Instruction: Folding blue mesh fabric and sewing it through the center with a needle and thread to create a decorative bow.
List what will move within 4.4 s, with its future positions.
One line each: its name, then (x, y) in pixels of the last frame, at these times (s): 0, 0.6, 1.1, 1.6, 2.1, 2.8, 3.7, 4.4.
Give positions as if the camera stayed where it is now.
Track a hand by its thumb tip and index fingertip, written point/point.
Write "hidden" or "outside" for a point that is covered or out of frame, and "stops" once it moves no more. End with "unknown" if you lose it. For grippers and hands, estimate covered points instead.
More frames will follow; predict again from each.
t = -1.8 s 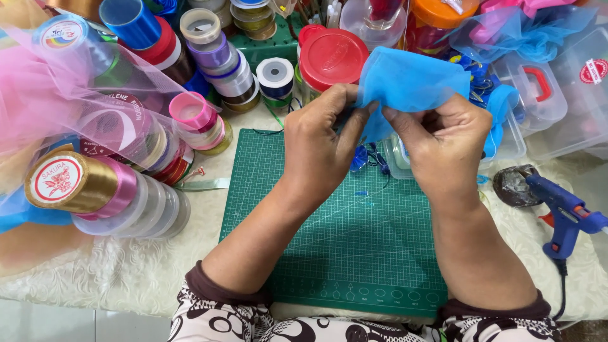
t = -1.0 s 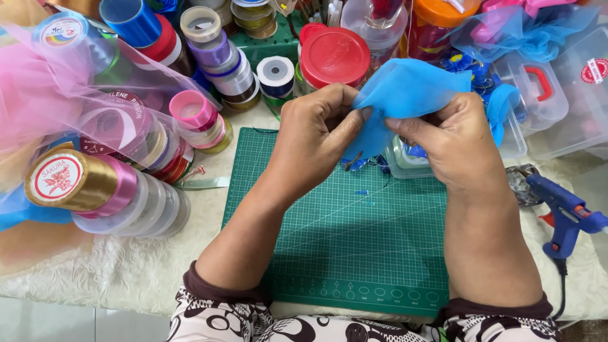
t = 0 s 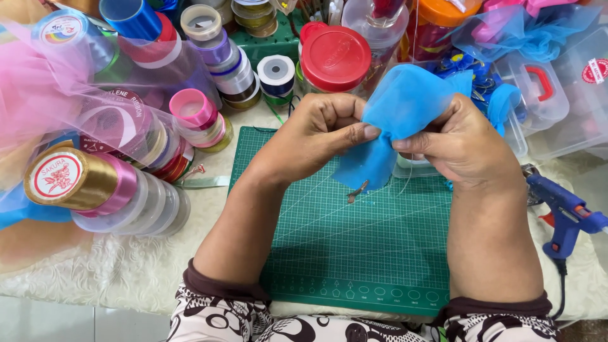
blue mesh fabric bow with metal clip: (394, 122) (395, 115) (396, 106) (398, 105) (406, 96) (403, 105) (397, 110) (397, 109)
left hand: (378, 132)/(378, 136) (380, 125)/(367, 121) (378, 117)/(374, 117) (374, 113)/(376, 116) (371, 116)/(371, 111) (366, 121)/(378, 112) (370, 116)/(364, 93) (375, 117)/(365, 83)
right hand: (395, 145)/(395, 132) (394, 139)/(396, 126) (393, 125)/(400, 123) (392, 121)/(399, 114) (387, 122)/(395, 114) (386, 124)/(394, 123) stops

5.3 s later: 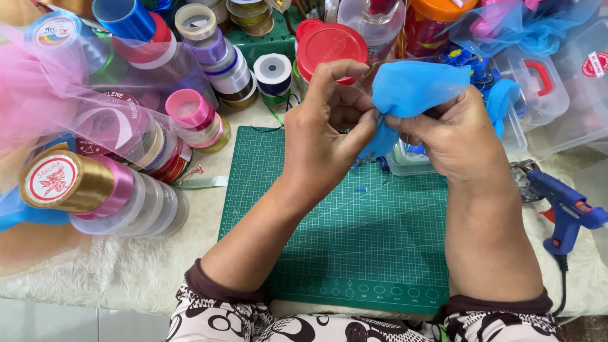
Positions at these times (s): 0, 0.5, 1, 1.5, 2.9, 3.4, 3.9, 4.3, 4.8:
blue mesh fabric bow with metal clip: (404, 98) (398, 107) (395, 112) (396, 114) (409, 87) (414, 83) (419, 82) (421, 137) (416, 172)
needle with white thread: hidden hidden hidden hidden (401, 137) (399, 150) (397, 163) (395, 172) (392, 193)
left hand: (373, 115)/(363, 76) (368, 114)/(355, 69) (370, 116)/(355, 76) (372, 118)/(357, 77) (372, 105)/(348, 60) (374, 106)/(350, 64) (393, 120)/(359, 69) (391, 153)/(378, 86) (395, 179)/(395, 103)
right hand: (386, 118)/(396, 105) (390, 124)/(397, 123) (391, 128)/(396, 124) (393, 128)/(401, 128) (409, 128)/(401, 120) (394, 113)/(395, 102) (402, 110)/(412, 86) (429, 116)/(404, 109) (396, 154)/(391, 158)

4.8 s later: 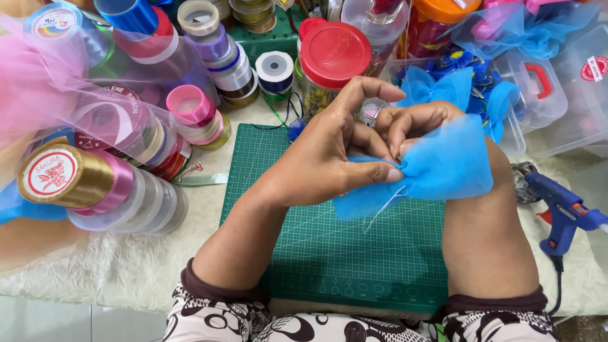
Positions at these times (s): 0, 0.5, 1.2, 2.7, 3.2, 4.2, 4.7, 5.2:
blue mesh fabric bow with metal clip: (423, 171) (423, 182) (411, 233) (352, 179) (372, 100) (346, 101) (334, 94) (352, 124)
needle with white thread: (397, 192) (406, 120) (454, 127) hidden hidden (372, 118) (375, 111) (385, 138)
left hand: (401, 178)/(403, 101) (404, 180)/(405, 85) (390, 226)/(432, 127) (332, 126)/(303, 37) (384, 112)/(378, 88) (345, 118)/(354, 85) (339, 112)/(340, 68) (346, 149)/(357, 61)
right hand: (402, 153)/(397, 157) (412, 99)/(410, 113) (495, 46)/(495, 65) (352, 164)/(353, 170) (392, 96)/(393, 106) (376, 112)/(376, 114) (383, 107)/(385, 109) (373, 152)/(363, 106)

